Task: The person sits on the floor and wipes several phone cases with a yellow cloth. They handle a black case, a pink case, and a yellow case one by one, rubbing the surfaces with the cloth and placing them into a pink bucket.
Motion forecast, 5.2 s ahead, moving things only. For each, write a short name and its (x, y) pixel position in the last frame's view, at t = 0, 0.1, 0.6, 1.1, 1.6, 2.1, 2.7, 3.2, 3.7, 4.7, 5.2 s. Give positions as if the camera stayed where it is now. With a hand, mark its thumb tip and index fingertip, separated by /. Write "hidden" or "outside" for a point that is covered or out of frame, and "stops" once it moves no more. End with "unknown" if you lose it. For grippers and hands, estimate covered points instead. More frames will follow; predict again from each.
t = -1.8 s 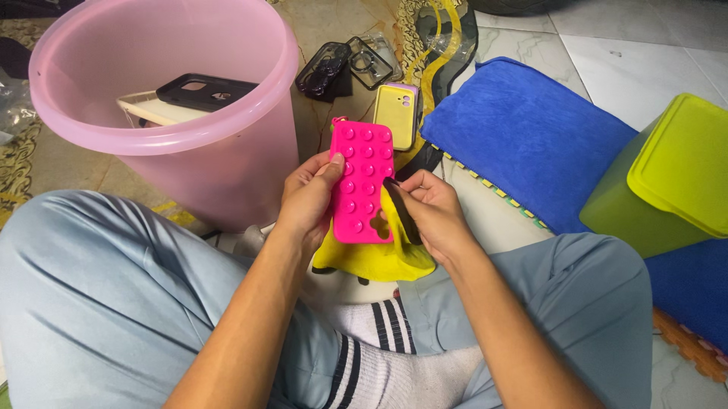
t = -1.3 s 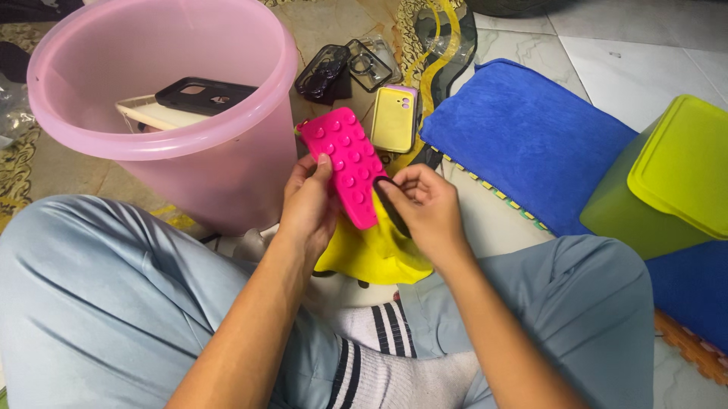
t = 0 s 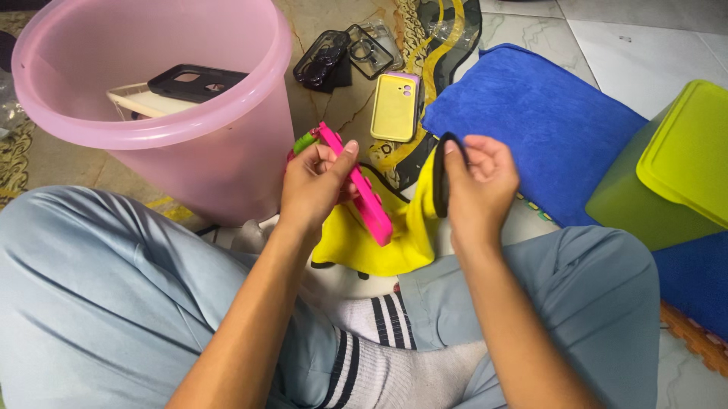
pink silicone phone case with strap: (357, 185) (351, 181) (370, 237) (371, 233) (376, 238) (370, 231) (368, 228) (367, 223) (368, 227) (367, 196) (364, 225)
left hand: (351, 146)/(341, 164) (344, 144)/(336, 161) (382, 200)/(376, 200) (372, 199)/(369, 200) (368, 185)/(372, 196) (362, 179)/(363, 188) (363, 179)/(358, 193) (361, 181)/(358, 195) (355, 180)/(347, 192) (340, 162)/(350, 158) (365, 155)/(376, 157)
right hand: (448, 147)/(461, 140) (465, 144)/(473, 139) (380, 180)/(381, 169) (377, 195)/(378, 185) (380, 209)/(374, 200) (372, 215)/(368, 203) (380, 233)/(375, 221) (386, 259)/(376, 252) (388, 285)/(379, 275) (404, 172)/(399, 166) (382, 182)/(379, 181)

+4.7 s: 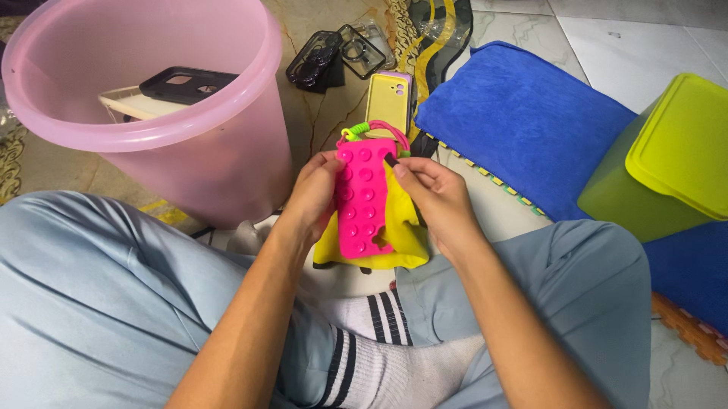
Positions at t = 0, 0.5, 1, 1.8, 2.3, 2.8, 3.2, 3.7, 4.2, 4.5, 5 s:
pink silicone phone case with strap: (364, 198) (361, 226) (362, 224) (368, 224) (354, 204) (367, 179) (357, 194) (359, 184) (359, 193) (358, 198) (370, 193)
yellow cloth with dark trim: (389, 231) (382, 232) (367, 245) (350, 245) (358, 243) (377, 234) (363, 238) (370, 232) (372, 234) (368, 240) (373, 233)
left hand: (337, 164)/(347, 160) (361, 157)/(373, 159) (353, 154)/(354, 171) (364, 155)/(354, 151) (344, 178)/(334, 177) (354, 184)/(346, 181) (355, 189)/(347, 188) (349, 178)/(341, 179) (358, 188)/(350, 187) stops
right hand: (400, 173)/(395, 167) (379, 182)/(376, 182) (361, 187)/(362, 173) (362, 195)/(362, 176) (381, 175)/(380, 159) (421, 166)/(424, 153) (382, 183)/(384, 172) (391, 181)/(391, 178) (402, 171)/(399, 162) (389, 172)/(391, 166) (408, 164)/(410, 156)

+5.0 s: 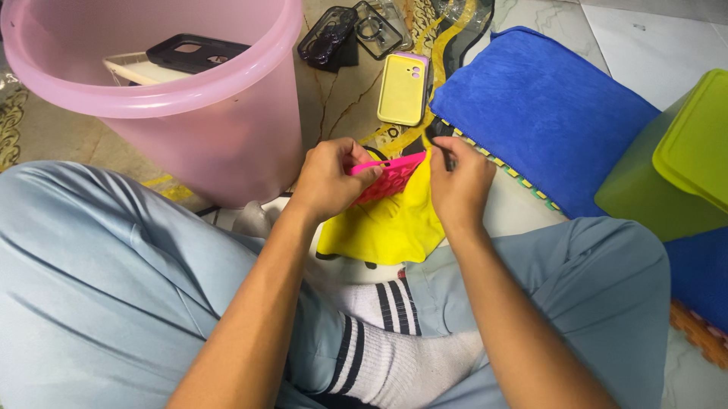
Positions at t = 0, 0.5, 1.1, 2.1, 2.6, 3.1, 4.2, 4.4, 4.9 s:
pink silicone phone case with strap: (387, 176) (381, 173) (397, 173) (380, 199) (382, 206) (379, 205) (377, 164) (390, 150) (373, 125)
yellow cloth with dark trim: (387, 218) (380, 224) (403, 220) (408, 219) (387, 236) (401, 230) (379, 235) (381, 233) (388, 226)
left hand: (375, 172)/(364, 169) (369, 160)/(359, 158) (388, 206)/(377, 196) (352, 189)/(352, 180) (366, 205)/(365, 197) (363, 197)/(366, 190) (355, 160)/(358, 147) (355, 157)/(359, 146) (359, 152)/(361, 140)
right hand: (428, 148)/(431, 140) (418, 154)/(416, 141) (457, 154)/(458, 146) (440, 162)/(440, 161) (392, 192)/(389, 180) (399, 183)/(397, 171) (388, 183)/(383, 171) (393, 187)/(387, 177) (410, 164)/(404, 156)

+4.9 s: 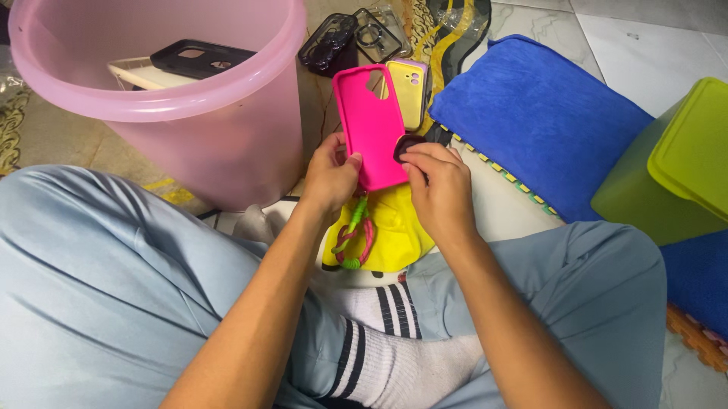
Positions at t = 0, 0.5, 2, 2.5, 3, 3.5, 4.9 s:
pink silicone phone case with strap: (371, 127) (381, 149) (393, 167) (403, 120) outside outside outside
yellow cloth with dark trim: (387, 227) (385, 234) (394, 238) (399, 232) (362, 268) (328, 201) (337, 182)
left hand: (357, 154)/(359, 142) (372, 163)/(369, 154) (386, 149)/(398, 162) (386, 99)/(398, 99) outside outside outside
right hand: (408, 166)/(403, 158) (399, 167)/(394, 162) (390, 183)/(386, 176) (464, 134)/(448, 129) (289, 203)/(267, 199) (231, 61)/(222, 70) (286, 17)/(280, 16)

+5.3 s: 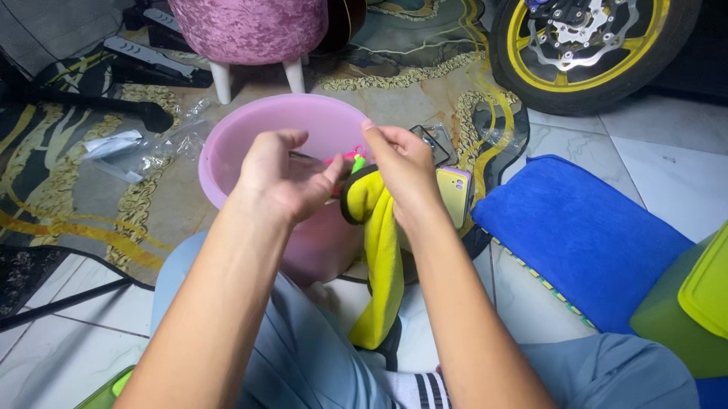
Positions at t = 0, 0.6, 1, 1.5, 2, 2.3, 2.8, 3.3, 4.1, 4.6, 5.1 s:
pink silicone phone case with strap: (324, 162) (290, 175) stops
yellow cloth with dark trim: (377, 250) (386, 293) (389, 294) (403, 296) (404, 319) (405, 317) (396, 317) (395, 314) stops
pale yellow phone case: (452, 198) (452, 198) (452, 198) (478, 172) (488, 199) (502, 211) (499, 242) (461, 235) (456, 228) (449, 233) (449, 228)
left hand: (305, 134)/(332, 154) (385, 230)/(380, 221) (405, 208)/(398, 208) (413, 244)/(423, 236) (435, 272)/(440, 284) (404, 227)/(423, 243) (419, 252)/(426, 249) (411, 245)/(422, 245) (415, 248)/(423, 250) (417, 247)/(422, 247) (413, 241)/(422, 238)
right hand: (368, 128)/(365, 131) (427, 255)/(434, 237) (425, 253)/(422, 256) (442, 243)/(437, 247) (449, 257)/(442, 248) (448, 257)/(444, 252) (452, 232)/(459, 236) (426, 254)/(427, 242) (432, 246)/(438, 240) (427, 227)/(429, 219) (429, 246)/(431, 238)

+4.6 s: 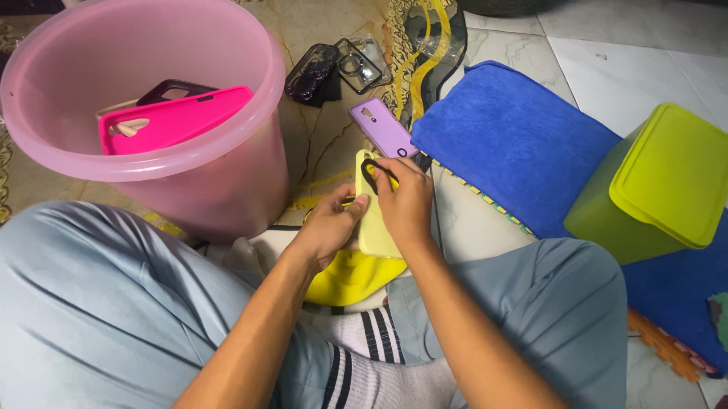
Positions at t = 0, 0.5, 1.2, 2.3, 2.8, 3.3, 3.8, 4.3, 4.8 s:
yellow cloth with dark trim: (353, 275) (351, 270) (353, 271) (343, 271) (345, 272) (352, 264) (352, 268) (349, 274) (363, 258)
pale yellow phone case: (375, 204) (372, 192) (377, 193) (360, 185) (356, 180) (370, 185) (369, 180) (352, 185) (362, 189)
left hand: (367, 194)/(374, 193) (362, 188)/(372, 183) (362, 191)/(372, 184) (345, 183)/(354, 178) (337, 172)/(343, 163) (353, 184)/(365, 172) (341, 176)/(357, 169) (352, 171)/(338, 162) (365, 166)/(367, 158)
right hand: (376, 169)/(378, 160) (380, 193)/(381, 182) (389, 175)/(389, 165) (366, 220)/(366, 212) (365, 223)/(366, 215) (392, 149)/(397, 141) (403, 151)/(408, 148) (373, 199)/(379, 190) (387, 149)/(393, 141)

